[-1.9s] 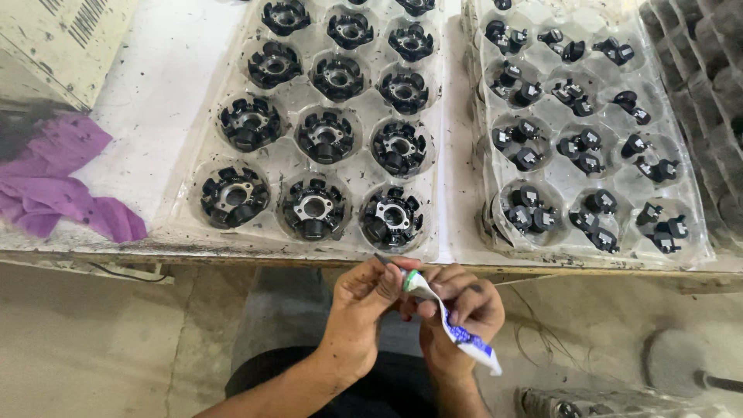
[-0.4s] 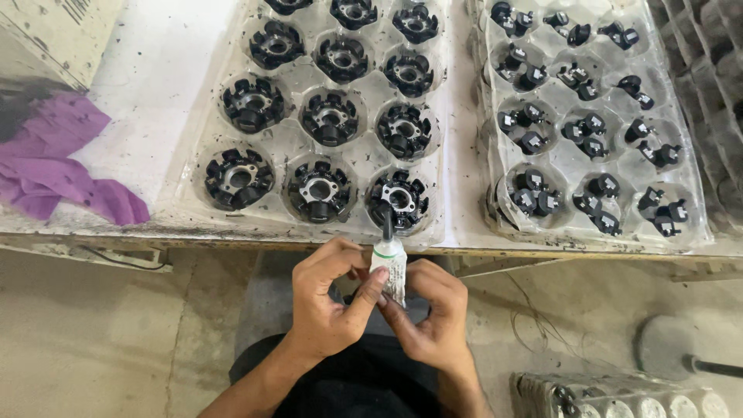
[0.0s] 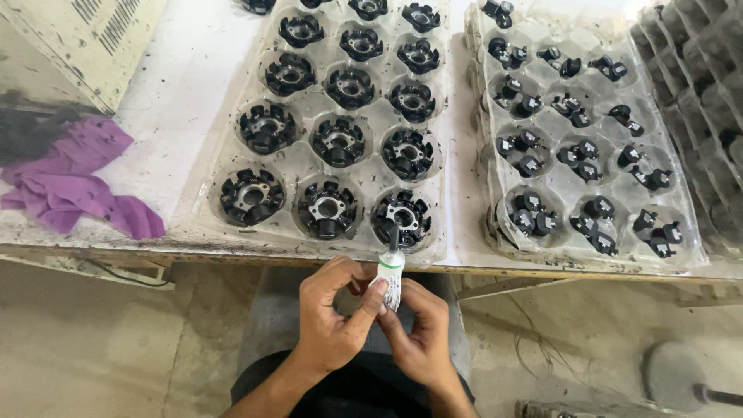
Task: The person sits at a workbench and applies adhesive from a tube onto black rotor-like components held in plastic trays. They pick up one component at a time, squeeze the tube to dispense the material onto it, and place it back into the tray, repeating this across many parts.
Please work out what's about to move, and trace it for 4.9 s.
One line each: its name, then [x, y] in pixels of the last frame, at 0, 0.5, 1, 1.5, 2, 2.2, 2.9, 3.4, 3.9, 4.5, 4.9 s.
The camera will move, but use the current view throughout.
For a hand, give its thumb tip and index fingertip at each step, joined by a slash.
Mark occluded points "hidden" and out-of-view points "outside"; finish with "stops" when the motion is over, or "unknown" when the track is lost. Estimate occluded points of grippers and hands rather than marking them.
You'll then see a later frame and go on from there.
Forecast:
white and blue adhesive tube: [390, 279] [377, 284] [385, 293] [391, 285] [430, 293] [433, 299] [421, 335] [498, 322] [496, 311] [494, 339] [499, 336]
black rotor with metal hub: [289, 73] [289, 73] [289, 73] [289, 73] [289, 73] [289, 73] [289, 73] [289, 73] [289, 73] [292, 70] [329, 122]
left hand: [382, 283]/[376, 281] [387, 289]/[380, 279] [399, 300]/[388, 292] [377, 287]/[378, 268] [386, 284]/[392, 275] [389, 284]/[397, 278] [378, 288]/[375, 294] [360, 229]/[361, 221] [303, 90]/[281, 81] [315, 78]/[291, 65] [356, 152]/[324, 137]
right hand: [379, 306]/[379, 297] [384, 304]/[381, 297] [383, 299]/[382, 297] [390, 297]/[396, 292] [414, 296]/[424, 277] [405, 299]/[420, 288] [390, 316]/[407, 317] [485, 305]/[495, 300] [469, 295]/[474, 285] [455, 304]/[480, 316] [456, 307]/[491, 318]

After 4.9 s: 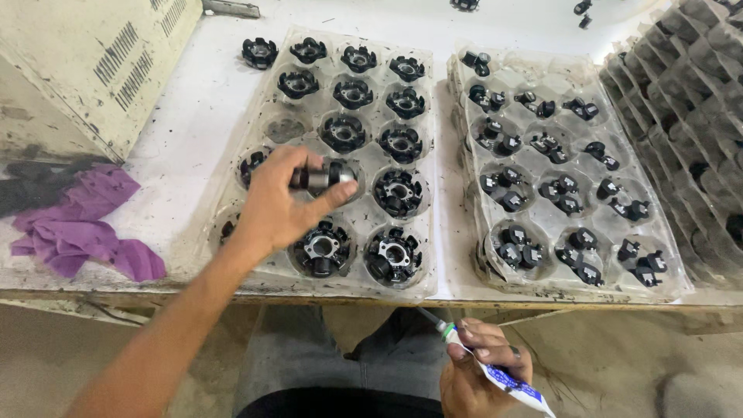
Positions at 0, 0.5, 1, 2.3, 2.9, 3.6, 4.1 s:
white and blue adhesive tube: [493, 372] [481, 393] outside outside outside outside outside
black rotor with metal hub: [319, 178] [301, 264] [346, 317] [375, 327] [366, 319] [376, 319] [381, 325]
left hand: [348, 194]/[318, 181] [285, 247]/[320, 216] [365, 330]/[378, 288] [391, 343]/[400, 302] [345, 306]/[375, 279] [344, 292]/[382, 283] [351, 294]/[388, 288]
right hand: [450, 342]/[485, 352] [440, 357]/[476, 370] [445, 412]/outside [442, 399]/outside [461, 413]/outside [436, 393]/[484, 408] [435, 391]/outside

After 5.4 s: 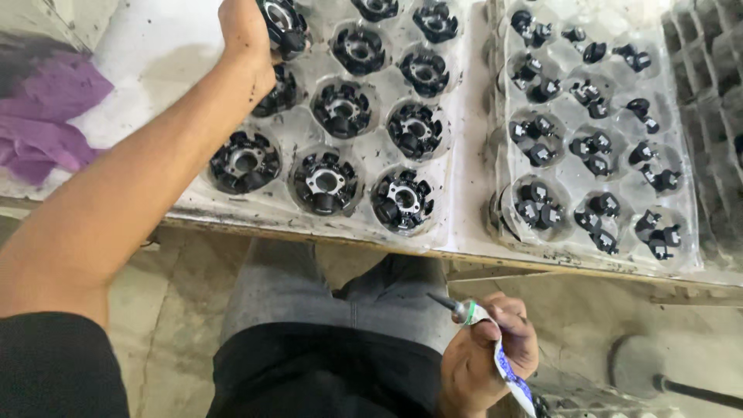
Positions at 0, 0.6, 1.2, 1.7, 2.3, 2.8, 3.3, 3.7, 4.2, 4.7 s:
white and blue adhesive tube: [502, 358] [495, 342] [486, 344] [488, 350] [479, 412] [471, 417] outside [479, 405] [509, 302] [462, 259]
black rotor with metal hub: [279, 26] [295, 33] stops
black rotor with metal hub: hidden outside outside [360, 204] [396, 278] [405, 285] [403, 286] [392, 282] [202, 218] [112, 177]
left hand: outside outside outside [334, 199]/[363, 163] [399, 295]/[412, 253] [410, 304]/[425, 261] [408, 301]/[420, 259] [372, 280]/[394, 241] [152, 225]/[178, 197] [77, 180]/[72, 156]
right hand: [486, 328]/[493, 317] [476, 308]/[498, 330] [465, 313]/[490, 341] [458, 307]/[488, 343] [454, 370]/[493, 407] [451, 370]/[478, 409] [458, 371]/[481, 415] [469, 361]/[500, 403] [504, 266]/[525, 279] [463, 233]/[475, 248]

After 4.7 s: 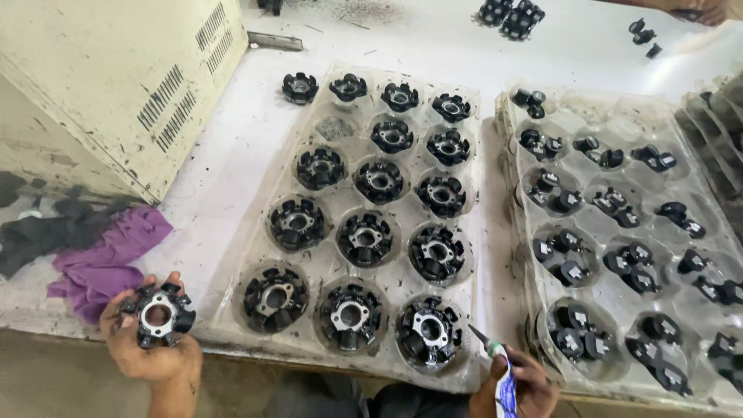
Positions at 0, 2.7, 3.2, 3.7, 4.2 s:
white and blue adhesive tube: [505, 385] hidden hidden outside outside
black rotor with metal hub: [158, 315] hidden hidden [159, 340] [186, 391]
right hand: [502, 354]/[518, 371] outside outside outside outside

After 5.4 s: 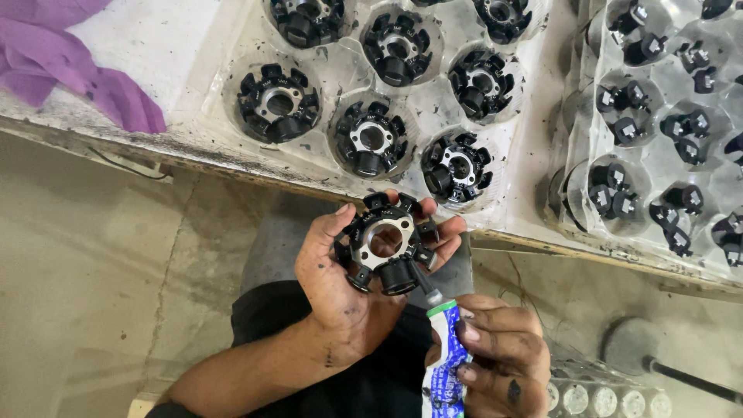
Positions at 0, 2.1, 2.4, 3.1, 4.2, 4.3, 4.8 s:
white and blue adhesive tube: [445, 366] [481, 310] [495, 322] [524, 345] [490, 348] [488, 353] [471, 356]
black rotor with metal hub: [387, 242] hidden hidden outside hidden hidden hidden
black rotor with metal hub: outside outside outside outside [427, 213] [426, 217] [436, 231]
right hand: [421, 344]/[470, 362] [473, 286]/[480, 285] [481, 284]/[490, 285] [502, 307]/[519, 309] [470, 312]/[522, 339] [471, 311]/[520, 343] [442, 325]/[486, 351]

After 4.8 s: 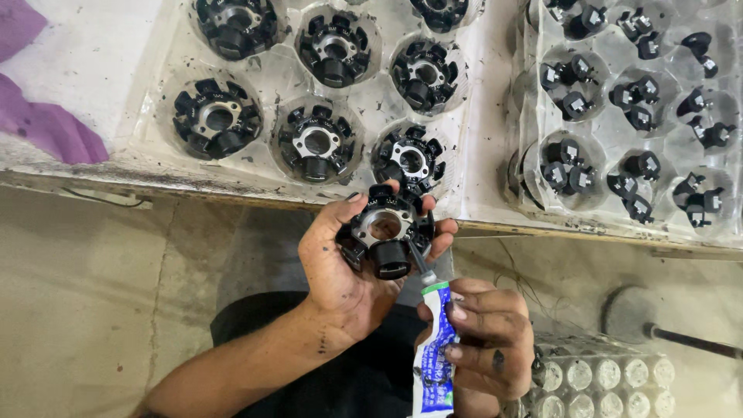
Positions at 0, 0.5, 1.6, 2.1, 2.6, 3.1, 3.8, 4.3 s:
white and blue adhesive tube: [437, 348] [445, 351] [452, 377] [436, 381] [436, 377] [450, 373] [458, 352] [441, 347]
black rotor with metal hub: [385, 228] [390, 231] [385, 238] [390, 251] [391, 251] [386, 247] [399, 269] [372, 263]
left hand: [355, 195]/[396, 186] [360, 198]/[400, 188] [355, 203]/[399, 196] [362, 215]/[405, 210] [363, 217]/[405, 213] [356, 215]/[399, 205] [437, 284]/[433, 240] [399, 264]/[397, 226]
right hand: [407, 321]/[450, 341] [425, 306]/[467, 344] [428, 328]/[479, 344] [414, 347]/[455, 382] [409, 347]/[453, 390] [433, 320]/[485, 369] [448, 316]/[486, 338] [407, 321]/[445, 306]

